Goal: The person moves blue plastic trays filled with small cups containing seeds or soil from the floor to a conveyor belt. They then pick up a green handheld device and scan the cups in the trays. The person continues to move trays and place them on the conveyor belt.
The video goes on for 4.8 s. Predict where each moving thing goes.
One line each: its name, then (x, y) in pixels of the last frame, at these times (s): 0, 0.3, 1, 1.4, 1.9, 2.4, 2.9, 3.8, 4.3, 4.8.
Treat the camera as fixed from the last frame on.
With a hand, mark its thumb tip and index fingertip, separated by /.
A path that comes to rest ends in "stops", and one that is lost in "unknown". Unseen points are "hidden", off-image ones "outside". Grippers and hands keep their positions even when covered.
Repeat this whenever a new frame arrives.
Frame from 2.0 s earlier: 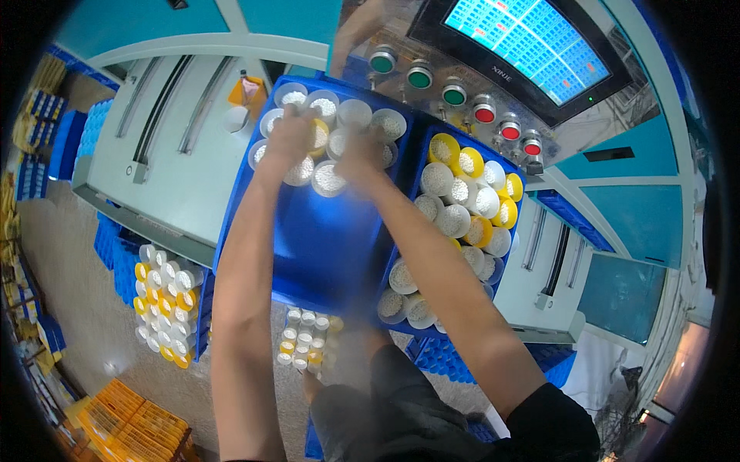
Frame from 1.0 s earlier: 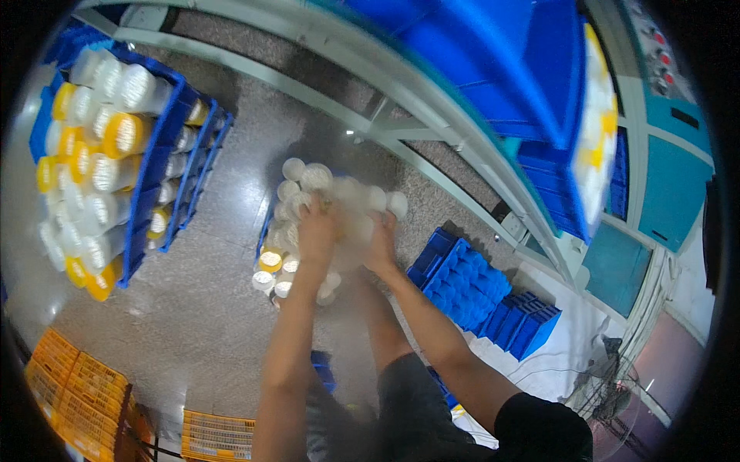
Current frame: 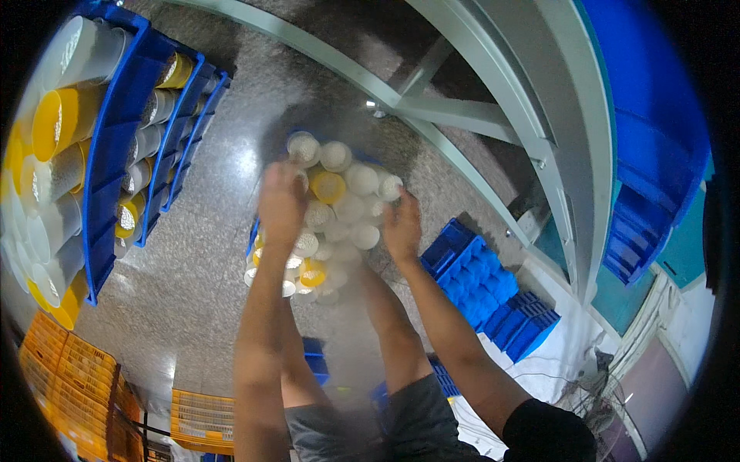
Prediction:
empty blue tray: (647, 104) (647, 104) (647, 104) (647, 104) (647, 104) (647, 104) (647, 104) hidden hidden outside
blue tray of filled cups: (636, 237) (636, 237) (636, 237) (636, 237) (681, 204) (555, 340) (345, 301) (321, 247) stops
left hand: (298, 189)/(295, 156) (276, 157)/(287, 160) (291, 205)/(283, 182) (492, 282)/(479, 257) (650, 269)/(623, 251) (504, 436)/(472, 414) (303, 368)/(298, 357) (323, 401)/(315, 392) (363, 397)/(363, 389) (334, 437)/(332, 431)
right hand: (383, 209)/(400, 191) (404, 195)/(379, 191) (380, 217)/(375, 209) (458, 309)/(449, 299) (606, 306)/(599, 293) (609, 294)/(595, 280) (439, 279)/(440, 268) (592, 72)/(616, 27) outside outside

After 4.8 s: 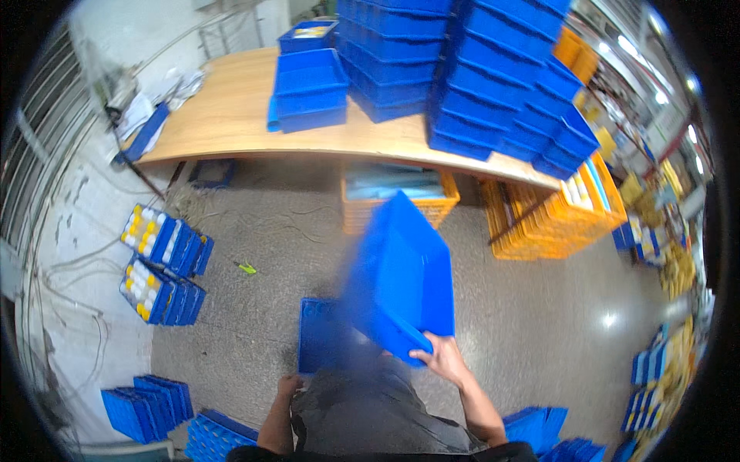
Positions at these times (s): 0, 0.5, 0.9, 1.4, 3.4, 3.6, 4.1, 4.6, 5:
empty blue tray: (402, 281) (304, 57) (297, 61) (263, 65) stops
green air blow gun: (247, 269) (247, 269) (247, 269) (247, 269) (187, 136) (203, 115) (164, 154) (175, 201) (160, 198)
blue tray of empty cups: (148, 231) (148, 231) (148, 231) (148, 231) (137, 243) (140, 252) (146, 247) (163, 244) (166, 243)
left hand: (297, 376)/(299, 377) (360, 379)/(365, 378) (402, 357)/(406, 356) (276, 277)/(275, 292) (151, 277)/(154, 281) (152, 283)/(155, 289) (156, 294)/(160, 301) (182, 285)/(187, 297) (195, 289)/(206, 296)
right hand: (411, 354)/(419, 339) (333, 86)/(329, 75) (322, 71)/(314, 62) (261, 215)/(256, 214) (190, 143)/(197, 140) (205, 123)/(213, 120) (169, 158)/(168, 157) (180, 201)/(186, 197) (162, 198)/(169, 194)

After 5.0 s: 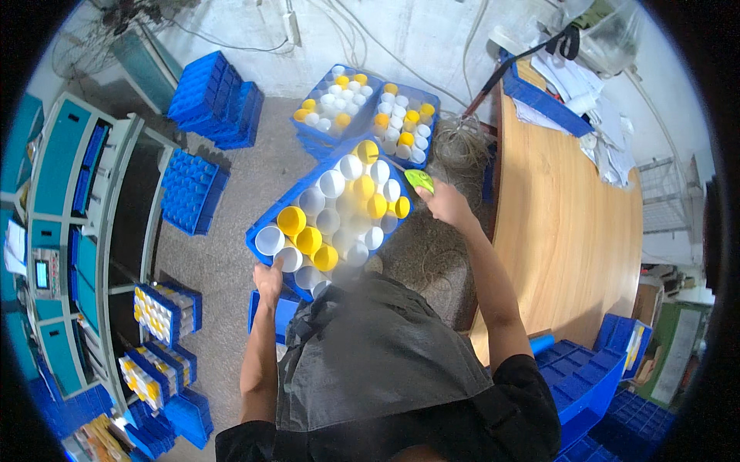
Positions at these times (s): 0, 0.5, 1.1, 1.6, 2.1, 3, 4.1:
green air blow gun: (420, 180) (344, 205) (321, 236) (328, 234) (339, 166) (245, 209) (152, 226)
blue tray of empty cups: (333, 216) (288, 228) (273, 233) (259, 234) (240, 230) (177, 239) (110, 247)
left hand: (280, 257)/(276, 269) (266, 262)/(262, 274) (262, 253)/(242, 256) (247, 268)/(244, 275) (236, 282)/(239, 290) (199, 286)/(205, 294) (142, 280)/(146, 289)
right hand: (418, 189)/(430, 190) (343, 217)/(358, 210) (319, 244)/(332, 230) (326, 242)/(343, 230) (333, 173)/(353, 168) (236, 214)/(253, 201) (143, 229)/(151, 217)

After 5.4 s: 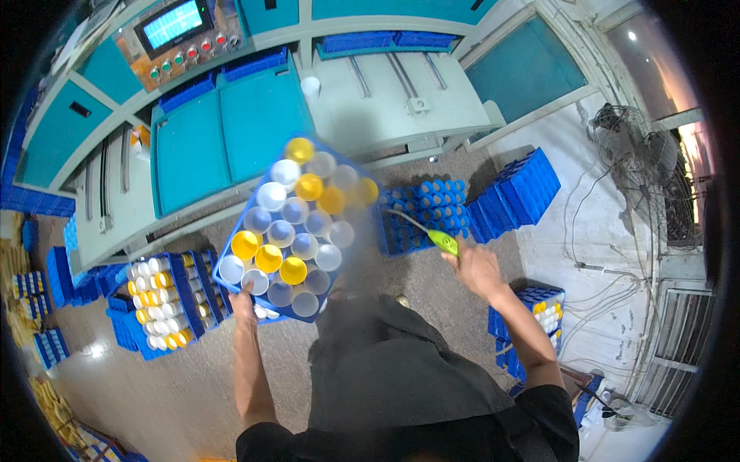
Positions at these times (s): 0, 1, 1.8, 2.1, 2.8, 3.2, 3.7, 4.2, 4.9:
green air blow gun: (443, 241) (482, 337) (516, 414) (515, 453) (556, 383) (550, 394) (567, 369) (567, 377) (559, 391)
blue tray of empty cups: (296, 229) (268, 113) stops
blue tray of empty cups: (543, 314) (543, 314) (543, 314) (543, 315) (559, 351) (545, 375) stops
left hand: (250, 279)/(246, 273) (383, 191)/(384, 196) (516, 309)/(506, 306) (524, 312)/(516, 310) (535, 353)/(529, 347) (518, 382)/(511, 379) (510, 389)/(500, 391) (515, 386)/(506, 384) (521, 378)/(516, 370)
right hand: (445, 254)/(459, 244) (485, 344)/(491, 330) (514, 410)/(514, 414) (515, 451)/(512, 452) (556, 389)/(554, 386) (551, 398)/(550, 394) (567, 374)/(567, 370) (567, 383)/(568, 377) (558, 397)/(561, 390)

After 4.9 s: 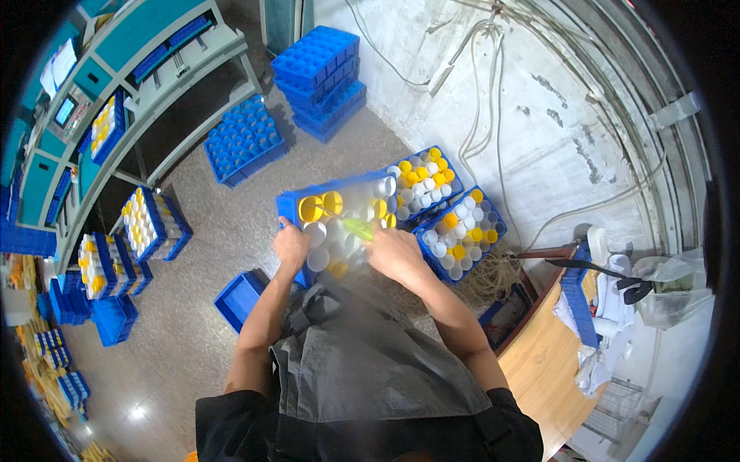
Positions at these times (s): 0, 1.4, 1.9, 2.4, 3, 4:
green air blow gun: (360, 229) (427, 221) (402, 237) (356, 271) (346, 238) (452, 262)
blue tray of empty cups: (341, 225) (321, 215) (314, 214) (298, 221) (304, 218) (310, 211)
left hand: (302, 232)/(277, 218) (268, 243)/(260, 258) (264, 243)/(259, 257) (260, 239)/(257, 245) (268, 247)/(252, 249) (257, 246)/(256, 259)
right hand: (368, 244)/(376, 229) (427, 228)/(439, 226) (405, 246)/(417, 239) (364, 279)/(373, 268) (351, 255)/(362, 238) (446, 275)/(455, 261)

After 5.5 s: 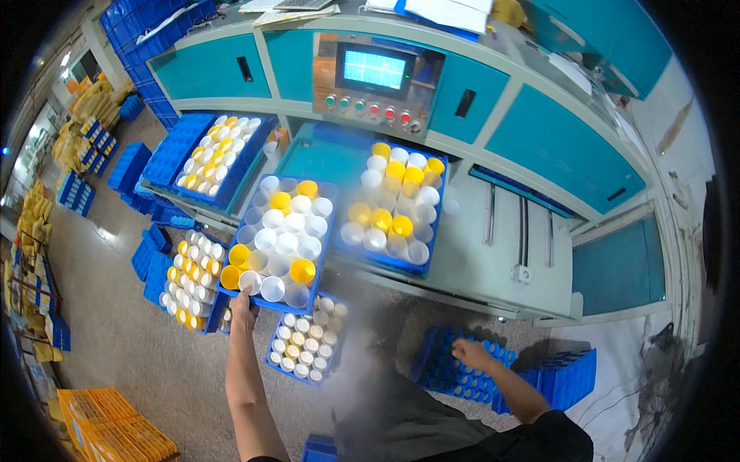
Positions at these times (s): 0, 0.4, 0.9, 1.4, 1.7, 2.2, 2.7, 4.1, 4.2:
blue tray of empty cups: (277, 243) (302, 189) (318, 168) stops
left hand: (248, 285)/(250, 285) (297, 239)/(262, 237) (286, 378)/(288, 381) (250, 428)/(254, 430) (179, 405)/(184, 403) (219, 390)/(222, 390) (172, 242)/(172, 240) (189, 188)/(187, 174) (191, 203)/(184, 205)
right hand: (454, 353)/(455, 347) (374, 169)/(368, 145) (356, 139)/(352, 111) (287, 210)/(298, 179) (225, 313)/(231, 294) (282, 352)/(288, 355) (218, 213)/(226, 201) (212, 185)/(218, 169) (210, 186)/(217, 171)

